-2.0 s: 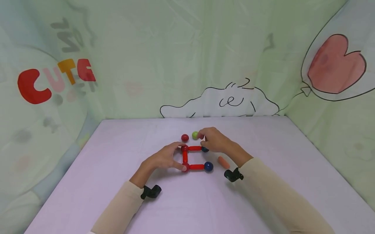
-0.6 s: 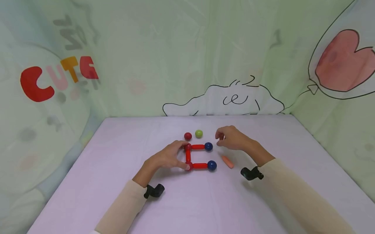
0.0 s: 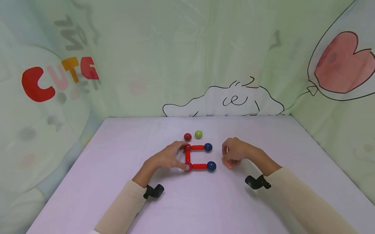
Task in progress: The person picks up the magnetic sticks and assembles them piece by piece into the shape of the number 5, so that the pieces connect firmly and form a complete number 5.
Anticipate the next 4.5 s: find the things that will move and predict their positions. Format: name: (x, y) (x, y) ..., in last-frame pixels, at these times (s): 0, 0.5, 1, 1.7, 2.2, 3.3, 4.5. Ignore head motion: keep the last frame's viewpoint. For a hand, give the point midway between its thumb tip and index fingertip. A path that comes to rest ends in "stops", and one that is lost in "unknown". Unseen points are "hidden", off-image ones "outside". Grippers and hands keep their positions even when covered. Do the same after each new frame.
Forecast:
salmon pink magnetic stick: (227, 163) (227, 165) (224, 173) (216, 174) stops
right hand: (232, 158) (230, 161) (224, 165) (219, 165) (219, 164) (212, 138) (198, 142)

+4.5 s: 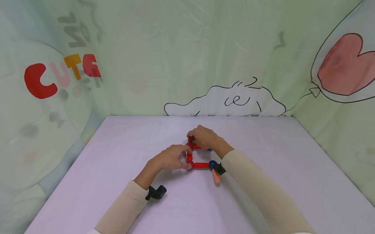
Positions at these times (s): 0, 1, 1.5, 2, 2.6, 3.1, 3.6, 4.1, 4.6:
red magnetic ball: (191, 138) (203, 134) (211, 147) (218, 155) (223, 182) (218, 189) (217, 188) stops
right hand: (199, 141) (209, 136) (219, 147) (225, 156) (229, 183) (224, 190) stops

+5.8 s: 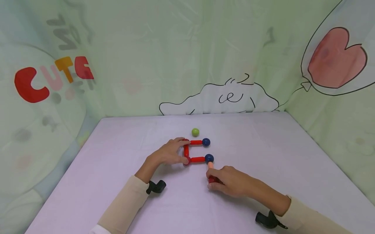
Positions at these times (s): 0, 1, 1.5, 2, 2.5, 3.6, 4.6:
yellow-green magnetic stick: hidden hidden hidden (169, 157) (170, 160) (185, 168) (200, 178)
left hand: (199, 152) (198, 150) (192, 151) (185, 153) (181, 160) (196, 170) (210, 181)
right hand: (217, 185) (215, 151) (215, 149) stops

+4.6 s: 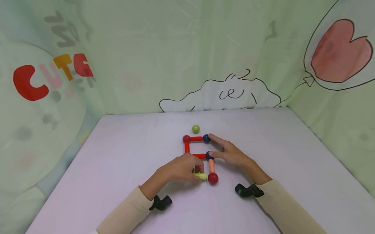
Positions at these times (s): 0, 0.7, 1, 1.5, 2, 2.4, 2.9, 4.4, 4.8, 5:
lime green magnetic ball: (196, 129) (196, 129) (196, 129) (196, 129) (196, 129) (196, 129) (196, 129) (191, 129) (188, 129) (188, 130)
left hand: (210, 178) (211, 181) (210, 179) (204, 165) (203, 148) (202, 137) (204, 128) (202, 128) (198, 129) (197, 130)

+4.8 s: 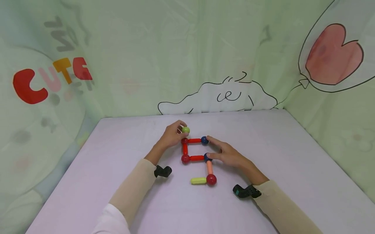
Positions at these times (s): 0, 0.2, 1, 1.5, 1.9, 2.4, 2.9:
lime green magnetic ball: (186, 131) (185, 132) (182, 146) (182, 157) (181, 163) (185, 173) hidden
left hand: (196, 130) (195, 132) (192, 147) (192, 158) (194, 165) (196, 175) unknown

